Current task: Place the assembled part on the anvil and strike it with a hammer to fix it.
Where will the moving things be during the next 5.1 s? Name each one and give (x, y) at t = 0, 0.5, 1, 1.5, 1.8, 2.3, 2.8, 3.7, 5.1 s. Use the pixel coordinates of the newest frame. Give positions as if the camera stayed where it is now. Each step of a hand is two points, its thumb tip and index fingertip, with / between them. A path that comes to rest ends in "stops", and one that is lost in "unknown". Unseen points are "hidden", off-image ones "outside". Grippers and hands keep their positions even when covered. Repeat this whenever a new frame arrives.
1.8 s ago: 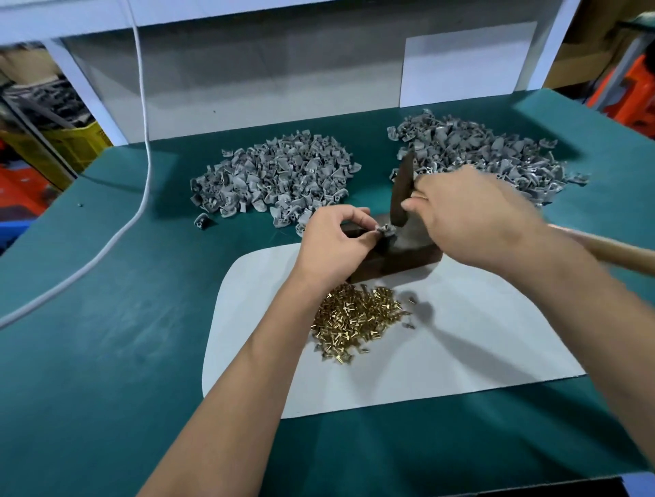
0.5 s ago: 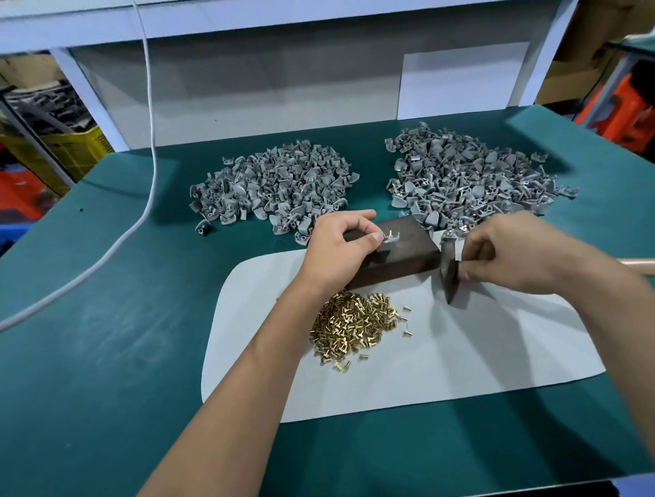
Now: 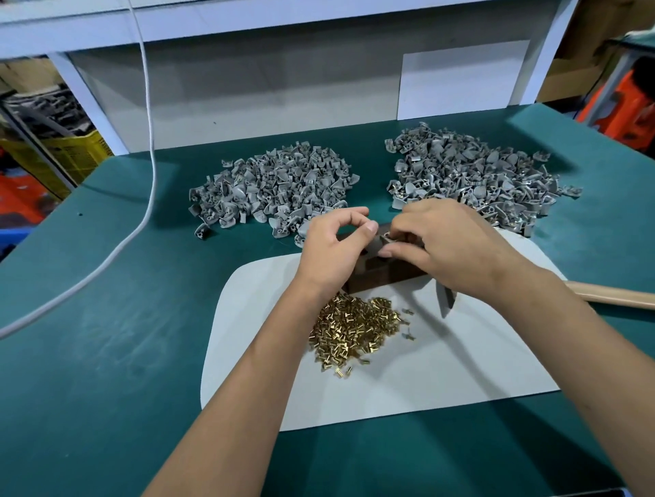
hammer with wooden handle: (575, 292) (575, 292) (455, 266) (399, 207) (396, 207) (404, 197) (412, 199) (466, 255) (517, 290)
left hand: (370, 228)/(374, 239) (376, 233)/(378, 244) (375, 239)/(377, 238) (373, 240)/(376, 235) (373, 239)/(373, 237) (372, 239)/(373, 236) (365, 248)/(364, 243) (372, 244)/(376, 246) (313, 240)/(311, 232)
right hand: (379, 244)/(399, 247) (375, 255)/(396, 251) (469, 272)/(477, 272) (405, 209)/(404, 219) (405, 208)/(412, 217) (409, 202)/(419, 214) (419, 202)/(422, 211) (472, 273)/(479, 254) (303, 341)/(311, 329)

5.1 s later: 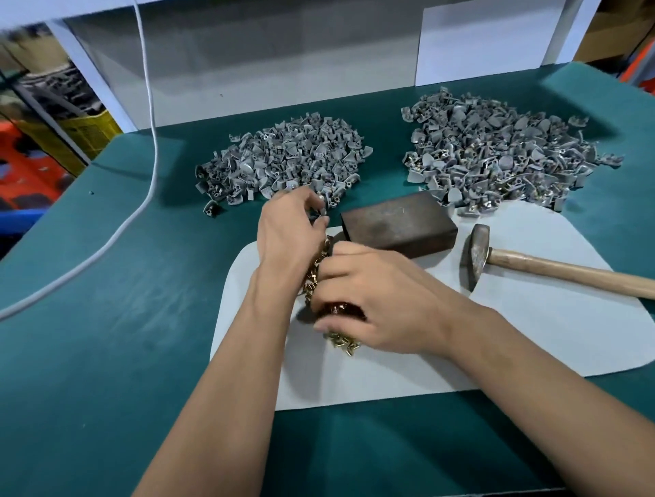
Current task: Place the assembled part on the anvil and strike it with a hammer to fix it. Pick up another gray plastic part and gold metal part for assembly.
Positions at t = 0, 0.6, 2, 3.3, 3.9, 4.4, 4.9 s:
small gray plastic part: hidden (297, 200) (391, 196) (399, 203) (411, 189) (410, 199) (410, 202)
small gold metal rivet: hidden (341, 350) (404, 197) (404, 208) (414, 195) (414, 203) (413, 204)
left hand: (322, 217)/(321, 208) (307, 203)/(306, 188) (382, 212)/(389, 186) (392, 220)/(395, 194) (409, 215)/(407, 185) (410, 221)/(408, 194) (414, 220)/(412, 183)
right hand: (310, 321)/(319, 309) (339, 360)/(335, 348) (414, 199)/(403, 182) (411, 210)/(415, 199) (424, 191)/(422, 193) (424, 196)/(423, 196) (423, 198)/(418, 197)

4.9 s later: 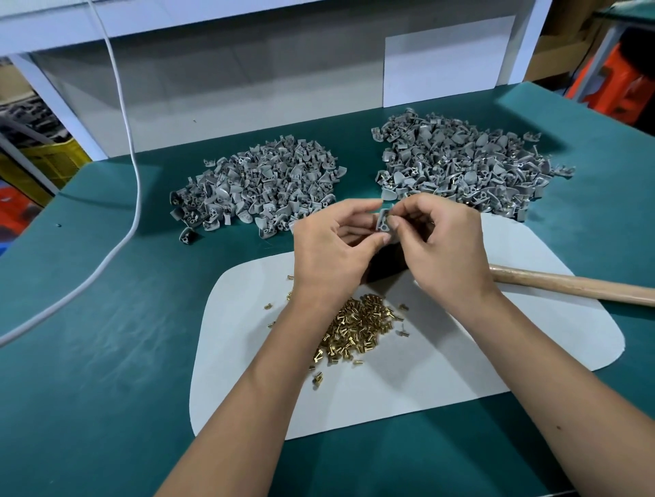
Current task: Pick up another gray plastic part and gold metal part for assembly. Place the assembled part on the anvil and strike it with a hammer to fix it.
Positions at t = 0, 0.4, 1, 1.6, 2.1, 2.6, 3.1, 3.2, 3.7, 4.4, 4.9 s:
hammer with wooden handle: (522, 278) (522, 278) (448, 220) (392, 200) (400, 154) (387, 196) (391, 197) (397, 193) (434, 196) (458, 280) (458, 280)
small gray plastic part: (384, 221) (375, 232) (372, 235) (370, 238) (372, 235) (370, 236) (369, 236) (371, 235) (373, 232) (374, 233) hidden
small gold metal rivet: (387, 222) (375, 231) (372, 233) (370, 237) (372, 234) (370, 234) (371, 233) (371, 233) (373, 230) hidden hidden
left hand: (389, 238)/(384, 204) (368, 227)/(373, 220) (364, 241)/(363, 229) (363, 245)/(361, 238) (363, 244)/(363, 237) (362, 244)/(361, 238) (363, 242)/(363, 236) (364, 244)/(362, 236) (366, 239)/(369, 233) (365, 234)/(370, 233) (350, 212)/(359, 208)
right hand: (396, 217)/(391, 215) (448, 236)/(463, 243) (454, 226)/(462, 233) (393, 212)/(407, 226) (393, 175)/(407, 186) (391, 199)/(406, 209) (385, 206)/(399, 216) (393, 196)/(407, 206) (418, 212)/(445, 218) (371, 241)/(365, 225) (388, 191)/(388, 166)

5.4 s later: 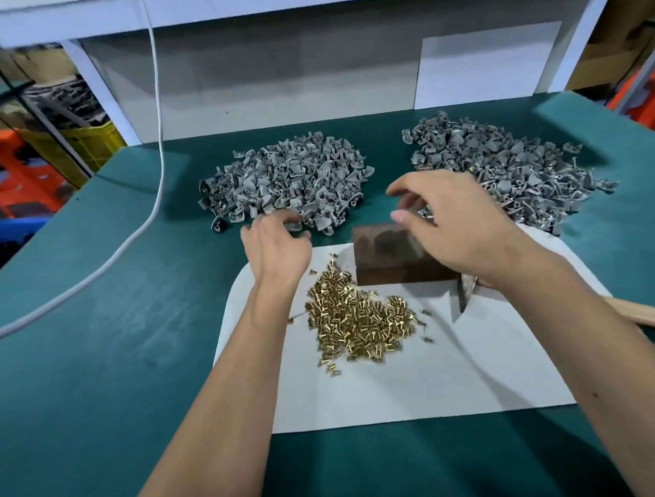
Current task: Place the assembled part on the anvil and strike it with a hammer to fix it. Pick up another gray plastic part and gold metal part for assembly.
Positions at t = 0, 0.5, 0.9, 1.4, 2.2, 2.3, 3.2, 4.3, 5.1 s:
small gray plastic part: hidden hidden (260, 218) (357, 203) (393, 220) (393, 219) (398, 221) (397, 224) (404, 208)
small gold metal rivet: hidden hidden hidden hidden (399, 221) (399, 220) (403, 219) (402, 221) (409, 211)
left hand: (302, 228)/(300, 213) (298, 223)/(304, 226) (289, 214)/(269, 214) (367, 214)/(363, 190) (406, 235)/(393, 210) (407, 235)/(396, 211) (406, 232)/(398, 206) (403, 238)/(397, 218) (401, 228)/(399, 196)
right hand: (392, 211)/(384, 193) (291, 316)/(290, 314) (296, 307)/(295, 311) (409, 216)/(406, 207) (405, 217)/(399, 209) (405, 218)/(399, 210) (408, 213)/(400, 212) (414, 217)/(402, 218) (416, 212)/(416, 214)

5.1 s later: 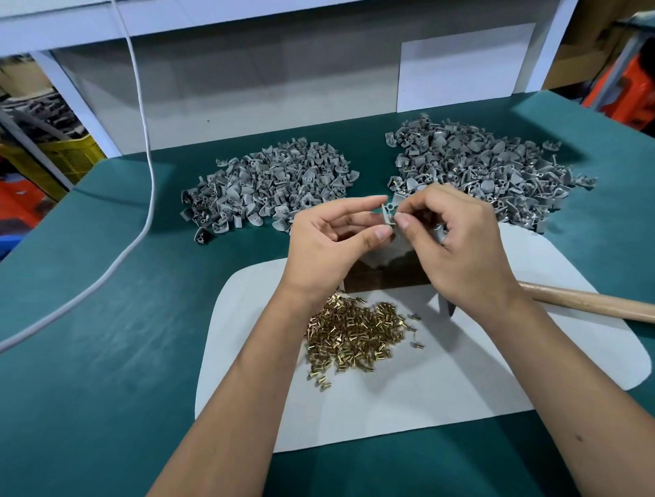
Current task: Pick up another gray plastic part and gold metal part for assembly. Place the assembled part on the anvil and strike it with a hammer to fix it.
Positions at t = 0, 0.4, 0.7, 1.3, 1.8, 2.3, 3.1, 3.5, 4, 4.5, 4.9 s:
hammer with wooden handle: (542, 293) (542, 293) (542, 293) (542, 293) (542, 293) (467, 246) (401, 196) (409, 179) (398, 206) (405, 212) (419, 196)
small gray plastic part: (389, 212) (384, 219) (383, 220) (382, 223) (390, 243) stops
small gold metal rivet: (394, 215) (388, 223) (388, 223) (386, 225) (390, 242) (388, 242) stops
left hand: (386, 232)/(383, 200) (387, 240)/(380, 210) (388, 243)/(377, 216) (390, 244)/(377, 221) (383, 243)/(383, 239) (381, 247)/(380, 246) (379, 253)/(377, 248) stops
right hand: (401, 216)/(401, 218) (397, 221)/(397, 221) (398, 222)/(398, 222) (398, 226)/(393, 224) (428, 228)/(431, 235) (480, 254)/(485, 258) (412, 191)/(417, 201) (413, 189)/(413, 201) (411, 197)/(423, 210) (409, 211)/(420, 222) (423, 190)/(434, 203)

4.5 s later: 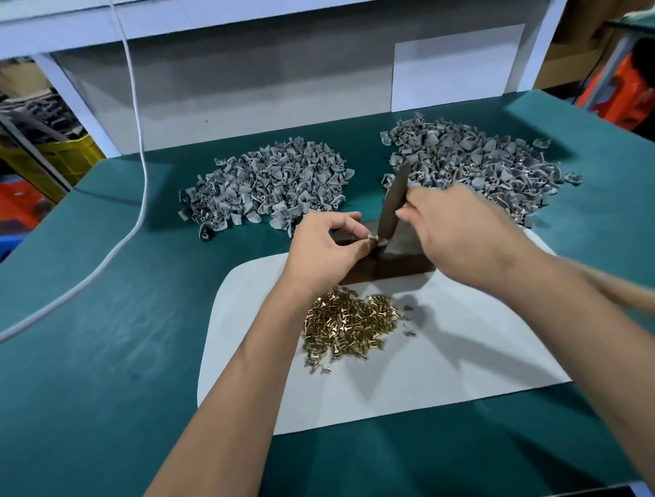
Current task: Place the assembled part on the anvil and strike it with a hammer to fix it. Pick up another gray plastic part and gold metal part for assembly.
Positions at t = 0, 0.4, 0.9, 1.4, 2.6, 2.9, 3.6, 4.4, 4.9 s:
hammer with wooden handle: (393, 204) (407, 189) (449, 197) (453, 272) (519, 271) stops
small gray plastic part: hidden hidden hidden hidden hidden (275, 225) (324, 206) (378, 216) (386, 217)
left hand: (370, 246)/(370, 242) (369, 245)/(371, 242) (371, 242)/(377, 239) (372, 241)/(376, 240) (288, 229)/(283, 221) (293, 227)/(289, 211) (322, 218)/(325, 204) (373, 223)/(375, 213) (381, 226)/(383, 218)
right hand: (400, 205)/(411, 216) (413, 185)/(424, 198) (445, 208)/(457, 218) (451, 257)/(454, 256) (315, 341)/(309, 333) (316, 358)/(310, 357) (361, 220)/(363, 217) (387, 218)/(404, 197) (398, 220)/(401, 199)

